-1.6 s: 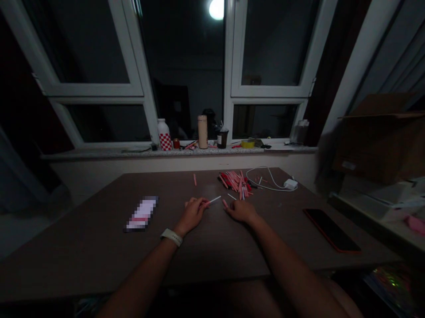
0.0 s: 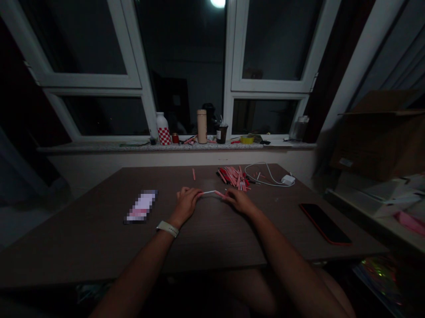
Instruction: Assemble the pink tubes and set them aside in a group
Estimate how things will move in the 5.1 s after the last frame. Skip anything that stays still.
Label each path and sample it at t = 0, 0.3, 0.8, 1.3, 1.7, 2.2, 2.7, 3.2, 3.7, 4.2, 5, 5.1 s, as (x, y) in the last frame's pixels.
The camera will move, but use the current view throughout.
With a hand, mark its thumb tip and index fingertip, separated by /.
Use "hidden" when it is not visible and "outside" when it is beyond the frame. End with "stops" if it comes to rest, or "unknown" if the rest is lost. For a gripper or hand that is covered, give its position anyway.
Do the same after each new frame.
pink pen barrel with white refill: (201, 193) (202, 196) (202, 198) stops
pink pen rear tube: (219, 193) (221, 196) (221, 196) (220, 197) (214, 198) stops
left hand: (202, 194)/(204, 193) (204, 197)/(206, 196) (205, 197)/(207, 197) (206, 198)/(208, 196) (206, 199)/(207, 196) (209, 200)/(210, 198) (209, 201)/(210, 199) (210, 201)/(211, 199) (210, 201)/(210, 199) (210, 200)/(210, 199) (208, 198)/(209, 198) (207, 197)/(208, 200)
right hand: (222, 198)/(225, 199) (222, 196)/(222, 196) (219, 196)/(219, 195) (218, 196)/(218, 196) (218, 197)/(217, 199) (216, 199)/(216, 201) (213, 202)/(216, 202) stops

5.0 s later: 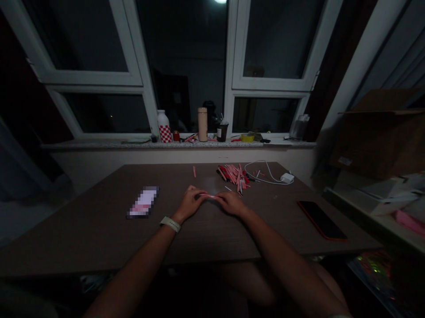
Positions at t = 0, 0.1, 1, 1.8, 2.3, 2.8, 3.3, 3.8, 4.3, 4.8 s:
pink pen barrel with white refill: (205, 195) (205, 195) (208, 199) (211, 196) (211, 200) (216, 208) (215, 211) (194, 173) (190, 170) (190, 173)
pink pen rear tube: (216, 198) (216, 197) (219, 200) (221, 187) (221, 188) (221, 194) (219, 197) (194, 168) (190, 168) (188, 169)
left hand: (208, 194)/(209, 195) (208, 194)/(208, 196) (208, 198)/(210, 198) (210, 197)/(210, 202) (212, 199)/(212, 204) (214, 202)/(214, 209) (218, 206)/(215, 212) (195, 174)/(194, 180) (194, 169)/(189, 177) (218, 170)/(213, 176)
right hand: (214, 198)/(213, 199) (214, 198)/(213, 198) (213, 200)/(213, 203) (229, 180)/(222, 184) (228, 180)/(222, 185) (222, 184)/(222, 183) (218, 188)/(221, 183) (210, 200)/(210, 195) (209, 203)/(208, 201) (210, 204)/(208, 202)

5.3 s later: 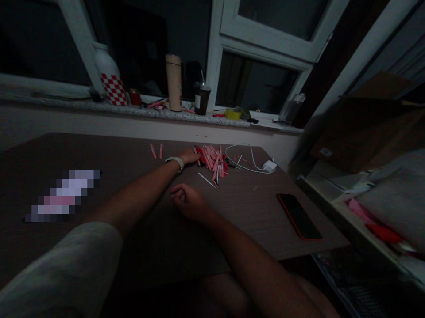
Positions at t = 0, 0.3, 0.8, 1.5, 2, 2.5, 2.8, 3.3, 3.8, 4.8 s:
pink pen front barrel: hidden (195, 157) (179, 184) (171, 190) (171, 186) (172, 187) (171, 187) (166, 188) (161, 188) (158, 187)
left hand: (202, 156)/(198, 161) (198, 152)/(192, 161) (176, 189)/(178, 187) (163, 185)/(166, 198) (161, 182)/(162, 199) (164, 185)/(167, 197) (162, 183)/(165, 200) (159, 183)/(160, 201) (160, 188)/(160, 188) (157, 186)/(157, 187)
right hand: (173, 198)/(170, 194) (173, 195)/(174, 191) (183, 177)/(186, 183) (177, 184)/(181, 189) (178, 183)/(181, 185) (180, 183)/(182, 184) (180, 183)/(182, 184) (180, 183)/(182, 184) (193, 175)/(190, 183) (191, 185)/(195, 179)

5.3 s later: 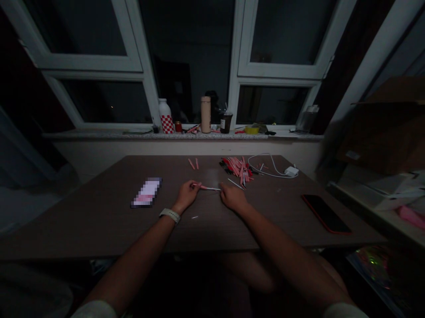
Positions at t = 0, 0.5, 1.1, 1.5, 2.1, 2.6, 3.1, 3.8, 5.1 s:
left hand: (202, 183)/(200, 186) (198, 182)/(198, 187) (198, 182)/(196, 189) (197, 181)/(192, 183) (198, 183)/(193, 185) (200, 191)/(193, 193) (204, 227)/(201, 226) (204, 195)/(203, 194) (199, 195)/(197, 196)

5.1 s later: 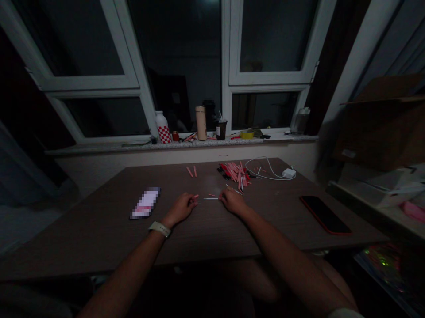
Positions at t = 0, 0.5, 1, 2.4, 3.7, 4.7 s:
pink pen front barrel: (195, 197) (203, 193) (205, 192) stops
left hand: (198, 203)/(196, 204) (210, 194)/(207, 194) (208, 193)/(208, 192) (211, 194)/(212, 193) stops
right hand: (220, 198)/(221, 198) (213, 195)/(212, 192) (220, 188)/(219, 188) (218, 191)/(217, 191) (216, 193)/(216, 193) (212, 196)/(214, 198)

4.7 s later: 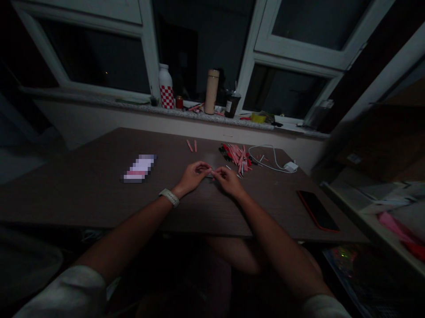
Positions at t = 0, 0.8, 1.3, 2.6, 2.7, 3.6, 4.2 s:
pink pen front barrel: (206, 170) (202, 167) (201, 166) (198, 164) (198, 164) (204, 166) (196, 163)
pink pen rear tube: hidden (233, 175) (231, 167) (211, 167) (211, 167) (214, 167) (230, 163)
left hand: (212, 170)/(210, 169) (210, 167)/(207, 166) (208, 166)/(206, 165) (205, 163)/(204, 162) (206, 163)/(204, 162) (212, 166)/(213, 163) (200, 164)/(202, 162)
right hand: (211, 173)/(212, 176) (224, 174)/(229, 181) (233, 161)/(231, 171) (217, 167)/(219, 171) (216, 168)/(219, 171) (213, 171)/(214, 169) (222, 164)/(228, 165)

